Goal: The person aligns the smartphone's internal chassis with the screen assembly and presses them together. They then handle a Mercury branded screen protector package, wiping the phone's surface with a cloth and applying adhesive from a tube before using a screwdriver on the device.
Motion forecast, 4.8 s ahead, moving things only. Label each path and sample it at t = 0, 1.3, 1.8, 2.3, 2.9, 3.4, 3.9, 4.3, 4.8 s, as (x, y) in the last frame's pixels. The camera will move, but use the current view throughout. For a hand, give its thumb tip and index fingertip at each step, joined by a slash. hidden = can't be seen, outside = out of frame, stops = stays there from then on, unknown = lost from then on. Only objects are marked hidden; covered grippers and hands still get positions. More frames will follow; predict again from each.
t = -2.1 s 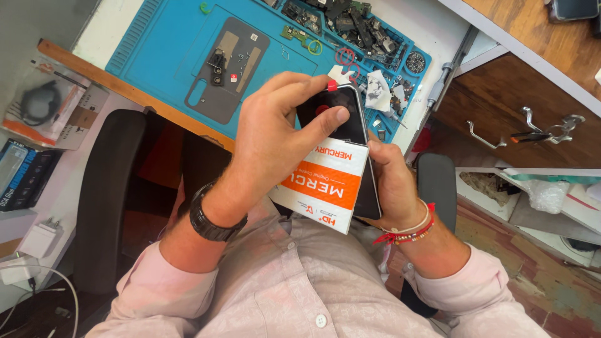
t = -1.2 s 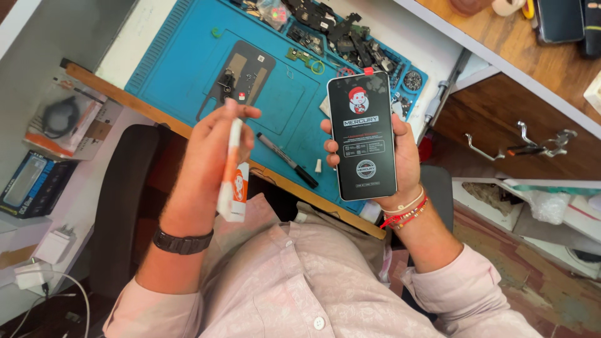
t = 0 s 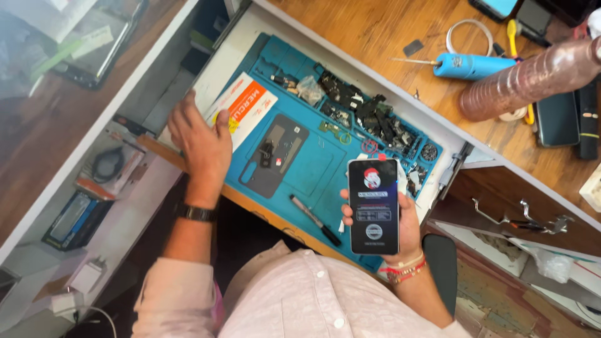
smartphone with open back: (374, 207) (337, 166) (332, 163) (327, 164) (312, 163) (309, 172) (311, 179) (317, 186) (278, 173)
orange and white Mercury package: (244, 108) (226, 109) stops
left hand: (227, 112)/(190, 90) (319, 176)/(309, 144) (315, 175)/(307, 143) (311, 174)/(302, 144) (305, 166)/(308, 145) (292, 164)/(308, 152) (297, 172)/(312, 160) (311, 186)/(319, 167) (242, 151)/(292, 143)
right hand: (402, 191)/(356, 175) (366, 150)/(327, 146) (366, 152)/(323, 149) (358, 154)/(322, 152) (308, 188)/(321, 154) (334, 175)/(337, 158) (329, 162)/(342, 133) (319, 159)/(334, 118) (393, 141)/(397, 131)

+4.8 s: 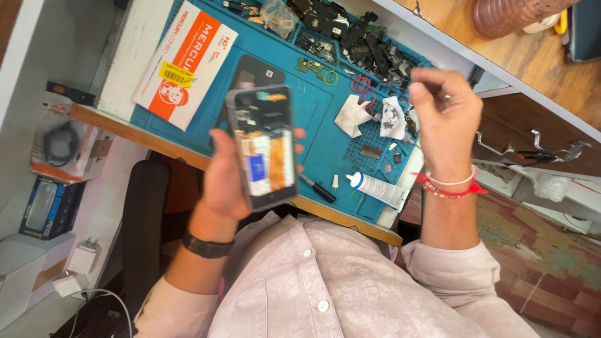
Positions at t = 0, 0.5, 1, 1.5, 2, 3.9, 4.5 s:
smartphone with open back: (264, 147) (279, 148) (283, 148) (281, 147) (299, 148) (283, 156) (300, 153)
off-white crumpled cloth: (352, 115) (364, 111) (369, 102) (362, 110) (356, 145) (342, 103) (342, 103)
white cleaning wipe: hidden hidden hidden hidden hidden outside (532, 79)
left hand: (213, 128)/(277, 104) (233, 123)/(297, 115) (241, 120)/(299, 114) (240, 119)/(297, 112) (258, 120)/(317, 121) (248, 122)/(299, 119) (265, 118)/(319, 118)
right hand: (405, 88)/(410, 73) (373, 111)/(377, 108) (377, 116)/(376, 109) (376, 120)/(375, 114) (353, 129)/(354, 127) outside (575, 82)/(571, 64)

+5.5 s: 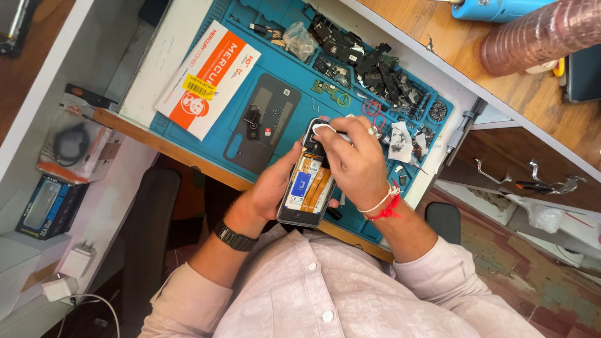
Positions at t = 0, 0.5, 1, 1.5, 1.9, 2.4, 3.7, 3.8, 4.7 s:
smartphone with open back: (310, 174) (308, 179) (308, 177) (308, 177) (307, 175) (305, 177) (266, 166) (230, 165) (277, 195)
white cleaning wipe: (322, 130) (321, 134) (321, 133) (316, 140) (317, 141) (316, 141) hidden hidden hidden
white and blue glue tube: (377, 211) (377, 211) (377, 211) (377, 211) (377, 211) (377, 211) (377, 211) (377, 211) (321, 152)
left hand: (296, 141)/(331, 138) (295, 146)/(326, 139) (294, 147)/(324, 138) (293, 143)/(330, 149) (294, 143)/(328, 140) (293, 143)/(329, 144) (223, 135)/(280, 125) (180, 139)/(240, 119) (220, 166)/(304, 178)
right hand: (321, 140)/(319, 128) (327, 144)/(318, 132) (327, 144)/(318, 133) (317, 147)/(317, 141) stops

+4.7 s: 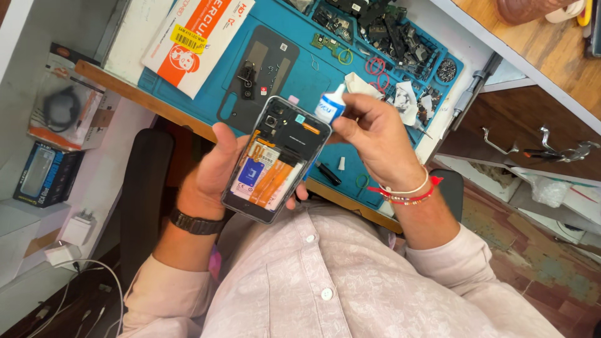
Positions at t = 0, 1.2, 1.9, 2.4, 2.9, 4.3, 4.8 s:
smartphone with open back: (276, 160) (256, 172) (278, 176) stops
white and blue glue tube: (324, 117) (300, 145) (323, 154) stops
small white glue cap: (342, 163) (479, 126) (359, 110) (353, 107) (370, 97) (338, 119) (342, 115)
left hand: (213, 126)/(305, 143) (196, 143)/(282, 155) (233, 142)/(303, 170) (232, 141)/(301, 167) (232, 146)/(300, 170) stops
right hand: (338, 116)/(331, 97) (481, 131)/(486, 127) (366, 113)/(358, 101) (359, 115)/(360, 104) (375, 98)/(373, 90) (345, 117)/(346, 109) (351, 112)/(350, 107)

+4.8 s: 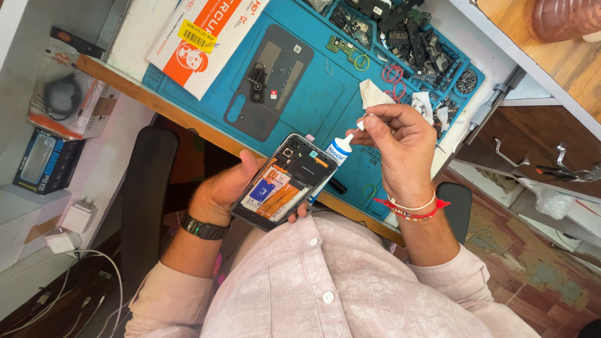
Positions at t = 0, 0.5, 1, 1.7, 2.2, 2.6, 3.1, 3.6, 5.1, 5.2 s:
smartphone with open back: (284, 182) (284, 182) (285, 182) (260, 145) (252, 142) (205, 144) (191, 145) (191, 131) (219, 133) (221, 132)
orange and white Mercury package: (208, 38) (208, 38) (208, 38) (208, 38) (208, 38) (190, 13) outside (550, 191) hidden hidden
white and blue glue tube: (333, 160) (333, 160) (334, 161) outside hidden hidden hidden hidden hidden hidden
grey and black marker pen: (337, 186) (337, 186) (337, 186) (337, 186) (337, 186) (337, 186) (337, 186) (337, 186) (444, 129) (461, 123)
left hand: (242, 154)/(311, 177) (242, 151)/(312, 175) (243, 154)/(312, 178) (187, 118)/(287, 115) (183, 118)/(274, 99) (121, 136)/(218, 91) (102, 144)/(192, 83) (100, 129)/(186, 68) (140, 120)/(229, 82) (141, 119)/(227, 78)
right hand: (370, 119)/(369, 113) (369, 118)/(368, 112) (360, 132)/(363, 123) outside outside (268, 13)/outside outside (568, 164)/(574, 157) (419, 126)/(435, 114) (431, 113)/(445, 110)

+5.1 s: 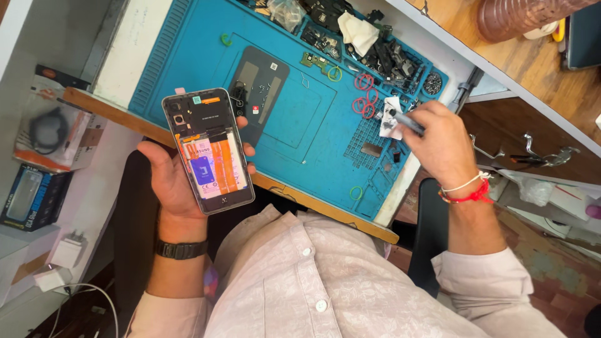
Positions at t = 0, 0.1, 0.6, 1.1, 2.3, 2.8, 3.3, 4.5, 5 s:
smartphone with open back: (208, 151) (211, 151) (215, 153) (217, 154) (217, 151) (210, 152) (191, 159) (238, 171) (264, 177)
black-stained white tissue: (391, 118) (391, 118) (399, 77) (381, 57) stops
grey and black marker pen: (409, 123) (422, 116) (428, 88) (361, 108) (374, 93) (534, 136) (253, 74) (281, 55) (251, 46)
dark grey phone back cover: (257, 92) (257, 92) (257, 92) (257, 92) (257, 92) (257, 92) (246, 101) (302, 111) (302, 111)
left hand: (133, 146)/(214, 104) (134, 145)/(212, 101) (147, 137)/(224, 107) (148, 139)/(225, 104) (149, 137)/(223, 102) (137, 141)/(194, 95) (117, 156)/(167, 102) (179, 157)/(244, 121) (229, 145)/(279, 136)
right hand: (397, 127)/(411, 115) (406, 114)/(419, 109) (412, 91)/(419, 83) (365, 115)/(368, 108) (375, 101)/(379, 94) (492, 148)/(518, 107) (282, 92)/(227, 41) (296, 64)/(289, 26) (392, 108)/(392, 95)

